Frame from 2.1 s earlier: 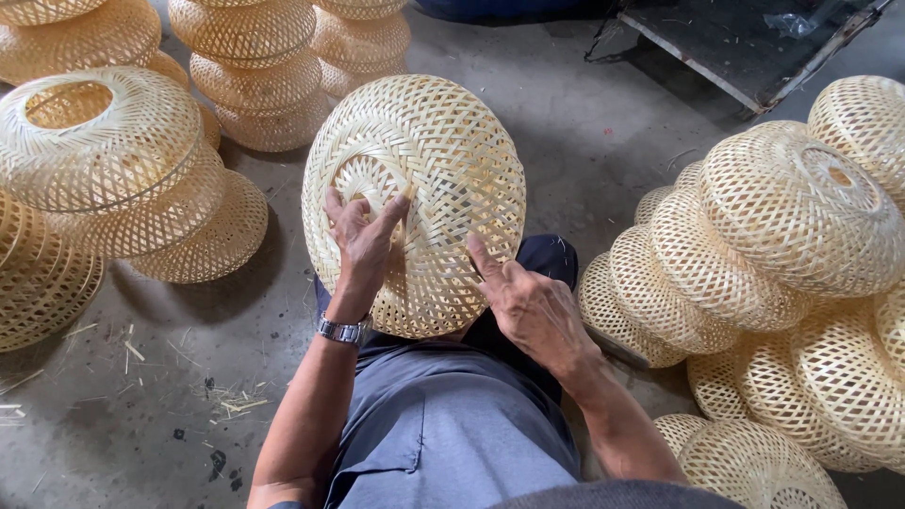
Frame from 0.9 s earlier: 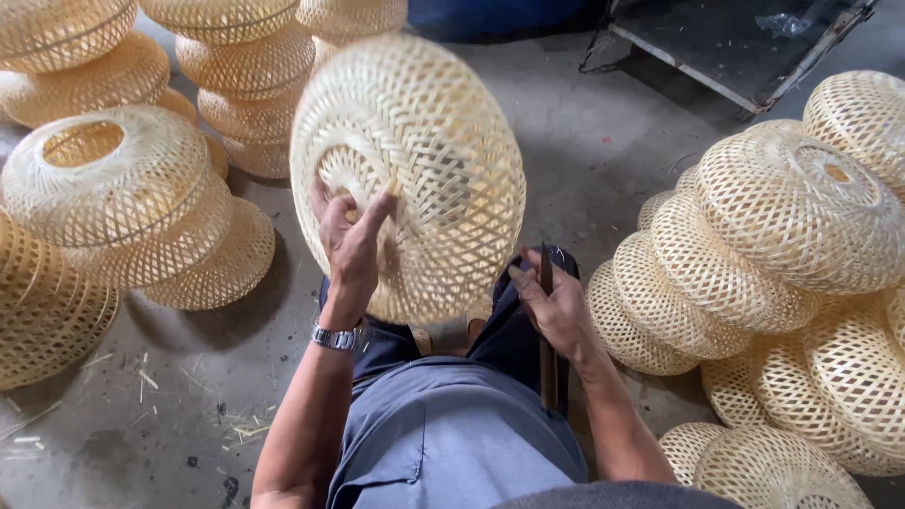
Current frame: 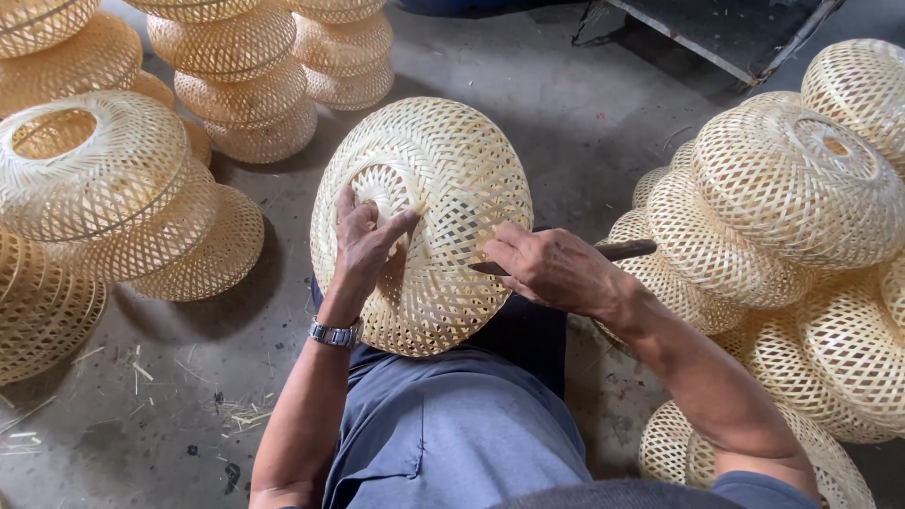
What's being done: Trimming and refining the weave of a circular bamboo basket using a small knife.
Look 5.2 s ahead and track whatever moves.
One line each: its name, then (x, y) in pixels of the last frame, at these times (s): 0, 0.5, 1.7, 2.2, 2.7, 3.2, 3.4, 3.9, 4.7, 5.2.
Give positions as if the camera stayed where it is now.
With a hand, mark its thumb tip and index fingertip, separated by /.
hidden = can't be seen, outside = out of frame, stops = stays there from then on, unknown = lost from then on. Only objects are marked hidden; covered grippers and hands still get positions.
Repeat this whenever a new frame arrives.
round woven bamboo basket: (421, 226) (430, 232) (434, 207) (436, 235) (441, 235) (413, 184) (408, 189) (409, 204) (422, 220) (418, 211)
small knife with wooden handle: (566, 257) (562, 267) (567, 274) (570, 285) (565, 290) (548, 326) (549, 324) (576, 280) (589, 278) (597, 258)
left hand: (413, 212)/(396, 231) (428, 220)/(407, 219) (393, 205)/(399, 208) (401, 207)/(400, 225) (404, 210)/(404, 222) (406, 216)/(383, 216) (416, 228)/(383, 228) (412, 241)/(379, 233) (420, 255)/(388, 241) (418, 256)/(382, 242)
right hand: (504, 282)/(496, 252) (508, 286)/(507, 264) (522, 271)/(536, 241) (511, 289)/(508, 261) (510, 297)/(506, 274) (550, 266)/(537, 264) (546, 266)/(528, 262) (513, 272)/(515, 207) (502, 285)/(475, 249) (573, 224)/(580, 192)

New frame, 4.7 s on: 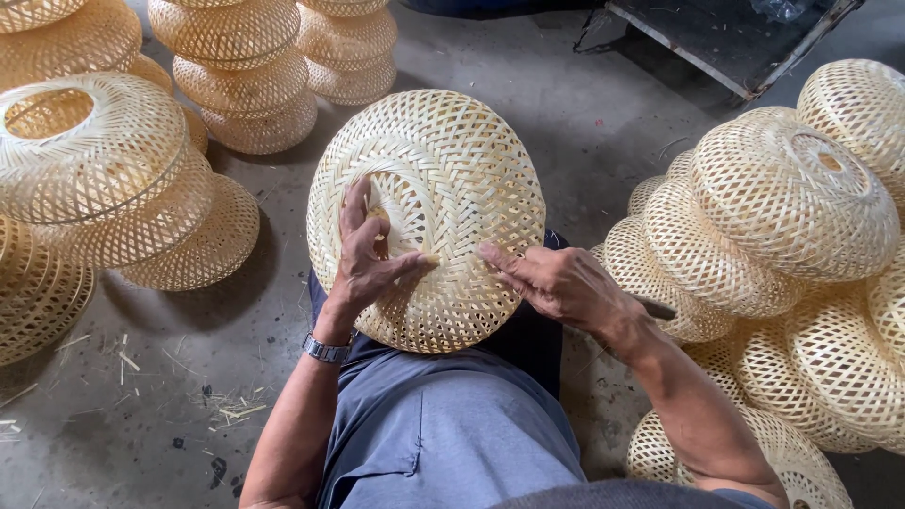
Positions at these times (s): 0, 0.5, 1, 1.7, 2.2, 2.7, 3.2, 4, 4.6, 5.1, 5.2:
round woven bamboo basket: (426, 221) (423, 212) (407, 201) (424, 225) (441, 226) (436, 227) stops
small knife with wooden handle: (591, 287) (599, 267) (606, 286) (606, 285) (615, 300) (620, 283) (618, 284) (599, 290) (642, 278) (606, 287) (604, 286)
left hand: (423, 256)/(391, 240) (420, 257)/(385, 241) (422, 265)/(384, 243) (418, 273)/(391, 248) (443, 275)/(405, 246) stops
right hand: (504, 289)/(479, 253) (576, 232)/(585, 201) (519, 273)/(517, 205) (530, 276)/(495, 251) (534, 291)/(502, 261) (566, 252)/(571, 213) (528, 283)/(515, 221) (515, 278)/(492, 241) (573, 240)/(573, 187) (525, 287)/(513, 224) (524, 287)/(509, 227)

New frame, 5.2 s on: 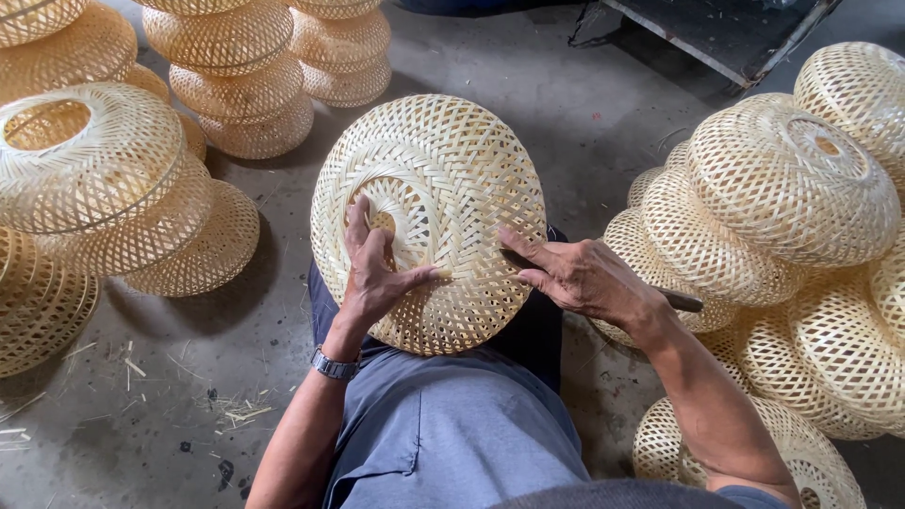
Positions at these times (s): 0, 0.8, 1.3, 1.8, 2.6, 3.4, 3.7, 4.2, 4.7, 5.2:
round woven bamboo basket: (428, 225) (439, 207) (432, 211) (431, 227) (434, 224) (410, 185) (408, 203) (389, 190) (396, 199) (392, 199)
small knife with wooden handle: (601, 280) (569, 309) (557, 309) (558, 283) (568, 280) (548, 304) (538, 321) (549, 314) (527, 311) (540, 290)
left hand: (436, 273)/(395, 252) (403, 242)/(386, 234) (399, 233)/(385, 231) (423, 240)/(392, 245) (411, 241)/(388, 250) (383, 218)/(379, 220) (384, 225)/(375, 218) (379, 227)/(361, 224) (392, 239)/(366, 235) (396, 239)/(367, 243)
right hand: (521, 283)/(503, 223) (573, 238)/(547, 257) (530, 260)/(521, 243) (494, 278)/(493, 244) (521, 274)/(522, 245) (506, 266)/(506, 236) (492, 277)/(498, 245) (508, 280)/(518, 247) (473, 275)/(492, 222) (509, 259)/(512, 219)

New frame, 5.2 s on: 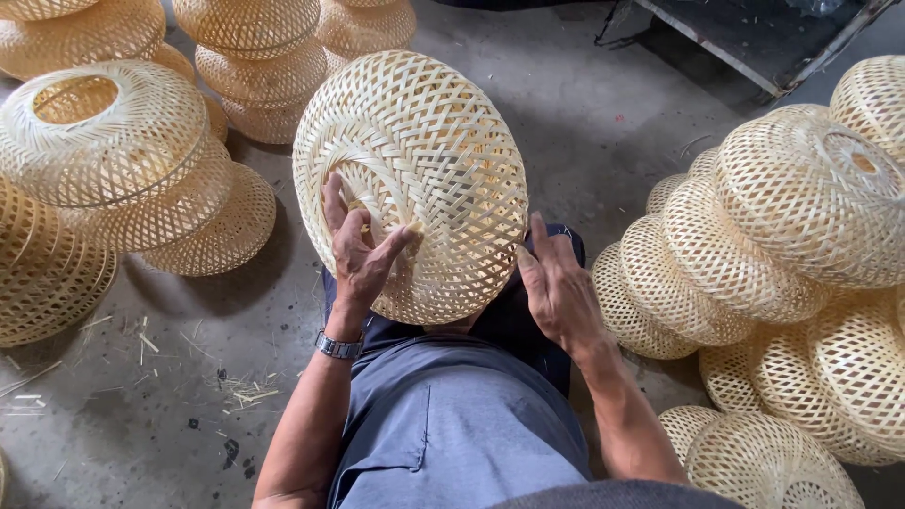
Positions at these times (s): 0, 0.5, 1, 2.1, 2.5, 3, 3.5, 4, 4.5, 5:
round woven bamboo basket: (410, 188) (410, 190) (412, 192) (415, 196) (403, 200) (384, 195) (393, 196) (380, 172) (417, 195) (430, 208)
small knife with wooden handle: (554, 290) (580, 314) (566, 322) (563, 297) (563, 288) (554, 279) (573, 276) (587, 277) (600, 269) (596, 290)
left hand: (412, 229)/(382, 231) (416, 230)/(385, 229) (422, 233)/(391, 228) (378, 211)/(387, 204) (381, 208)/(384, 213) (389, 213)/(352, 211) (410, 226)/(363, 216) (433, 251)/(375, 229) (420, 249)/(381, 219) (407, 236)/(390, 226)
right hand: (525, 256)/(530, 216) (495, 287)/(503, 225) (490, 285)/(484, 248) (548, 286)/(539, 239) (536, 239)/(533, 201) (532, 228)/(530, 182) (549, 206)/(547, 170) (541, 195)/(549, 146) (567, 191)/(567, 160) (573, 235)/(580, 197)

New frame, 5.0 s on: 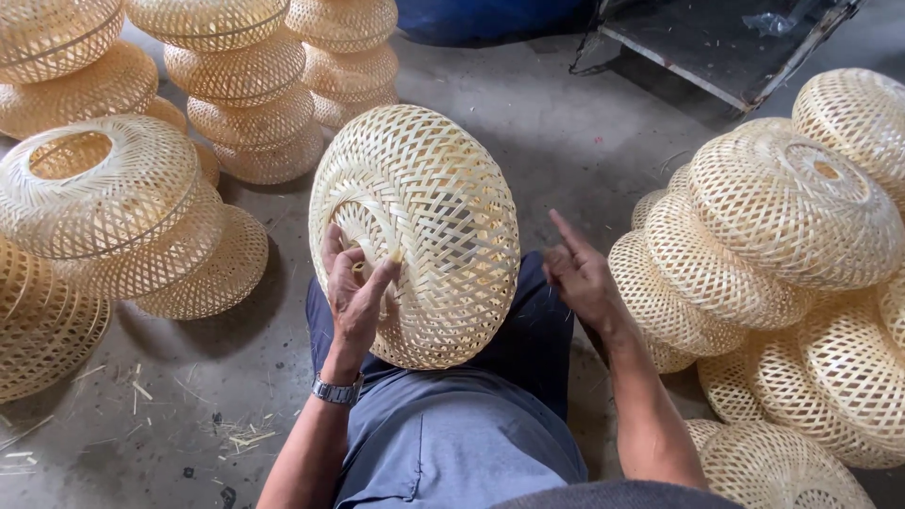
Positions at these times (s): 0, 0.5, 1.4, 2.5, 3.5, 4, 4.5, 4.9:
round woven bamboo basket: (414, 236) (408, 236) (415, 258) (402, 231) (401, 235) (406, 226) (390, 207) (394, 212)
small knife with wooden handle: (580, 304) (553, 281) (598, 291) (589, 297) (527, 347) (530, 348) (546, 316) (546, 319)
left hand: (393, 264)/(377, 255) (402, 266)/(376, 258) (382, 244)/(381, 248) (379, 247)/(362, 241) (353, 231)/(370, 231) (369, 235)/(368, 240) (428, 272)/(385, 253) (440, 284)/(396, 258)
right hand: (552, 252)/(557, 215) (500, 259)/(505, 204) (531, 267)/(527, 214) (566, 228)/(559, 194) (516, 297)/(507, 288) (510, 302)/(502, 294) (539, 255)/(516, 261) (534, 264)/(524, 272)

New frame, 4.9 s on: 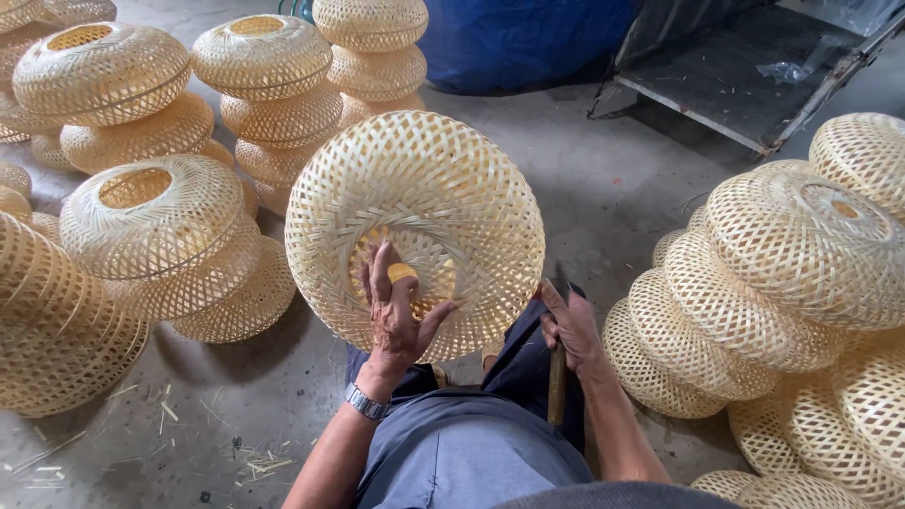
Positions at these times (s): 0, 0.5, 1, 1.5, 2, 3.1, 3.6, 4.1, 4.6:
round woven bamboo basket: (414, 236) (445, 274) (442, 271) (442, 273) (439, 274) (442, 271) (458, 276) (455, 273) (452, 286)
small knife with wooden handle: (559, 344) (529, 327) (523, 331) (585, 269) (582, 281) (519, 351) (623, 279) (615, 296) (616, 326)
left hand: (455, 304)/(415, 278) (484, 343)/(471, 307) (481, 340)/(463, 308) (484, 350)/(462, 313) (485, 352)/(463, 314) (481, 351)/(461, 315) (464, 384)/(450, 332) (477, 356)/(443, 320) (448, 371)/(429, 347)
right hand: (548, 289)/(538, 296) (485, 302)/(480, 277) (479, 303)/(472, 272) (511, 243)/(521, 198) (493, 254)/(471, 225) (473, 342)/(463, 303) (581, 224)/(583, 201) (570, 243)/(555, 239) (565, 284)/(560, 251)

